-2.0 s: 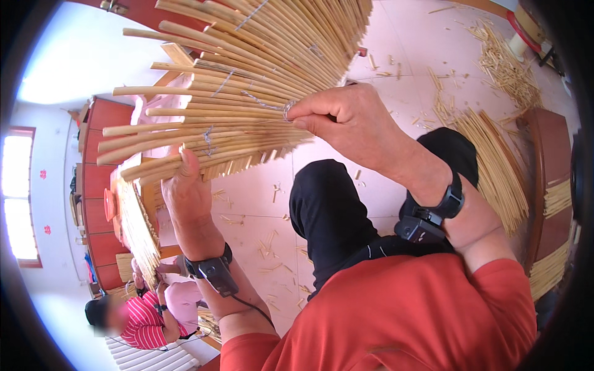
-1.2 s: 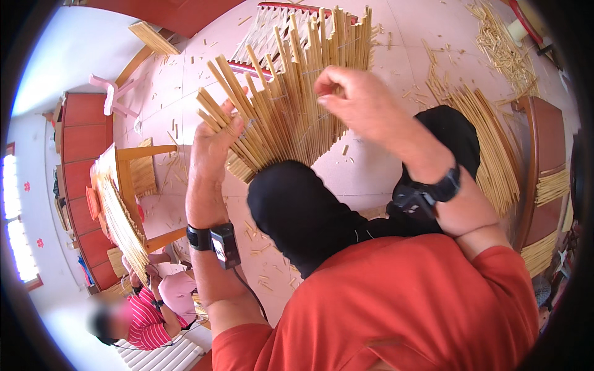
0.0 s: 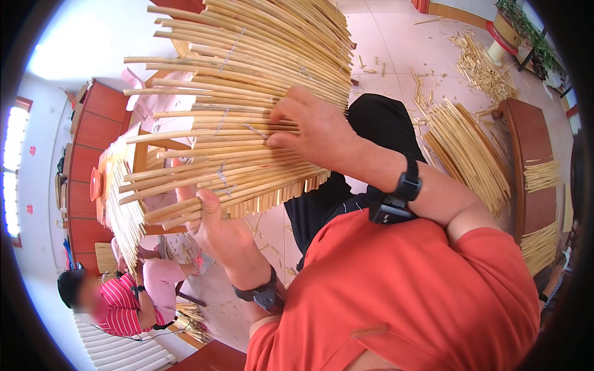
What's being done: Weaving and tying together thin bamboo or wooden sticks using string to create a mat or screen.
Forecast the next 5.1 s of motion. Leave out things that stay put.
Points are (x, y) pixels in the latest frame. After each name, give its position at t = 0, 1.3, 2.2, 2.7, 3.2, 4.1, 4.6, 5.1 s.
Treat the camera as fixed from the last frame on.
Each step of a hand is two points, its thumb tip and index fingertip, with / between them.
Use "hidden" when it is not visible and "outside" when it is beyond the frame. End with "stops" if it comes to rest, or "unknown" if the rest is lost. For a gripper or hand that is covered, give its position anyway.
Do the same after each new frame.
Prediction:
woven stick mat: (260, 107) (259, 112) (259, 112) (258, 113) (256, 103) (347, 103) (347, 116) (346, 113)
white string with needle: (257, 131) (343, 79) (268, 120) (267, 119) hidden hidden hidden hidden
left hand: (200, 187)/(178, 161) (238, 184)/(197, 165) (250, 188)/(216, 170) (251, 188)/(215, 171) (251, 177)/(214, 160) (349, 159)/(358, 140) (335, 165)/(341, 138) (334, 161)/(342, 136)
right hand: (277, 134)/(282, 118) (421, 45)/(415, 51) (295, 129)/(272, 125) (292, 129)/(272, 127) (291, 114)/(272, 115) (371, 159)/(362, 152) (367, 159)/(359, 152) (367, 157)/(360, 148)

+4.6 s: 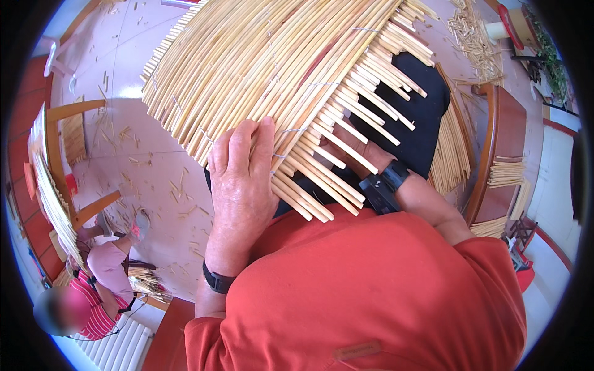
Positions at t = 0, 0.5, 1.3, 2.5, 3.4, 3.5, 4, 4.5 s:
right hand: (308, 141)/(298, 127) (308, 139)/(298, 122) (307, 139)/(297, 121) (304, 132)/(293, 108) (319, 144)/(306, 115) (320, 145)/(307, 114) (317, 141)/(305, 109) (326, 120)/(310, 92)

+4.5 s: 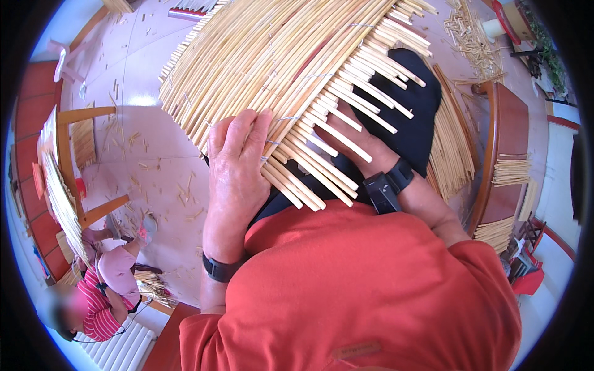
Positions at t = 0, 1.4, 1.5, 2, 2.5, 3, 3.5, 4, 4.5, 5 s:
woven stick mat: (283, 67) (248, 70) (248, 71) (261, 77) (259, 79) (255, 81) (251, 85) (254, 86) (251, 84) (238, 81)
white string with needle: hidden (248, 94) (240, 104) (308, 86) (299, 101) (299, 104) (288, 98) (288, 99) (281, 98) (281, 92)
left hand: (253, 152)/(267, 115) (275, 147)/(295, 112) (275, 149)/(293, 113) (249, 184)/(262, 170) (260, 148)/(269, 128) (268, 154)/(267, 130) (259, 150)/(263, 128) (261, 150)/(264, 128) (262, 146)/(265, 123) (257, 142)/(272, 115)
right hand: (319, 115)/(305, 92) outside/(228, 23) outside/(227, 22) (320, 43)/(325, 41) (312, 89)/(311, 89) (313, 98)/(317, 101) (307, 90)/(318, 96) (304, 91)/(316, 98) (293, 90)/(301, 91) (293, 81)/(301, 81)

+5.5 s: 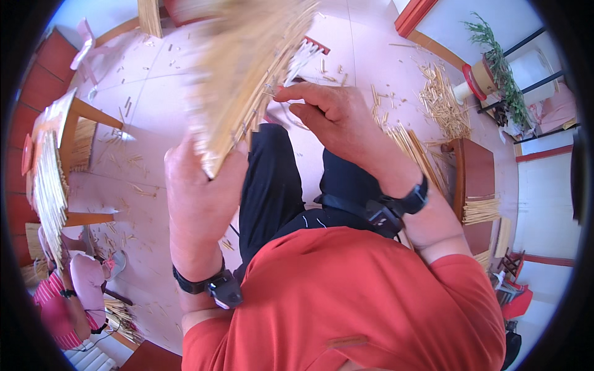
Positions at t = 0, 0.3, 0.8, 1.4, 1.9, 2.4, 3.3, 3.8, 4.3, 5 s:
woven stick mat: (246, 65) (334, 101) (338, 122) (337, 120) (339, 120) (341, 119) (338, 112) (328, 111) (325, 128) (331, 130)
white string with needle: (292, 119) hidden hidden hidden hidden hidden hidden (304, 147) (309, 115) (338, 103)
left hand: (242, 149)/(234, 101) (305, 165)/(310, 133) (282, 197)/(281, 152) (277, 193)/(284, 151) (277, 192)/(285, 151) (276, 191)/(285, 150) (291, 185)/(293, 150) (297, 186)/(297, 150) (299, 189)/(299, 152) (305, 145)/(299, 122)
right hand: (294, 108)/(291, 106) (313, 131)/(304, 131) (326, 157)/(318, 156) (322, 162)/(313, 160) (322, 163)/(313, 160) (323, 165)/(313, 162) (330, 154)/(327, 152) (312, 141)/(314, 141) (321, 90)/(320, 95) (349, 97)/(340, 106)

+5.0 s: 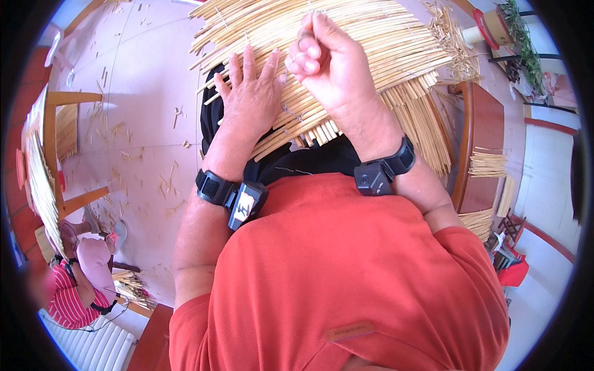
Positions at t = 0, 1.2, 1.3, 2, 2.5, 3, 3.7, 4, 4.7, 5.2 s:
woven stick mat: (311, 60) (299, 47) (299, 46) outside (251, 5) (254, 20) outside (325, 20) (310, 55) (308, 50)
white string with needle: (304, 23) (293, 84) (293, 84) (220, 51) (230, 53) (252, 60) (293, 35) hidden hidden hidden
left hand: (280, 80)/(273, 54) (253, 121)/(284, 102) (260, 111)/(281, 96) (162, 96)/(152, 64) (195, 79)/(177, 55) (206, 81)/(188, 57) (223, 39)/outside (278, 104)/(296, 80) (256, 113)/(264, 86) (259, 101)/(265, 77)
right hand: (320, 15)/(309, 27) (292, 60)/(290, 58) (291, 59)/(288, 58) (275, 61)/(260, 50) (250, 63)/(228, 45) (270, 70)/(245, 42) (304, 22)/outside (315, 61)/(305, 72) (298, 88)/(295, 97) (293, 88)/(287, 94)

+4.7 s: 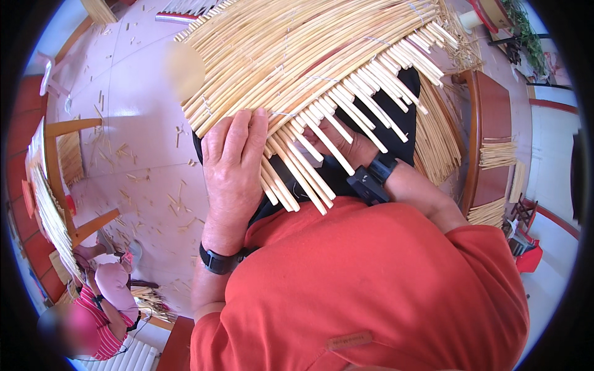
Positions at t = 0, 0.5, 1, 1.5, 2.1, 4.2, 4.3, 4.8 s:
woven stick mat: (306, 70) (303, 64) (310, 59) (307, 56) (293, 57) (295, 67) (294, 68) (288, 69)
white string with needle: hidden hidden hidden hidden (289, 101) (305, 107) stops
left hand: (255, 143)/(259, 113) (256, 130)/(259, 104) (257, 132)/(261, 102) (259, 132)/(263, 102) (271, 134)/(280, 106) (270, 130)/(270, 111) (270, 130)/(270, 111) (267, 129)/(264, 109)
right hand: (297, 105)/(295, 114) (292, 103)/(286, 111) (298, 105)/(289, 111) (315, 116)/(305, 111) (292, 97)/(296, 93) (319, 97)/(317, 95) (320, 96)/(317, 95) (322, 97)/(322, 101)

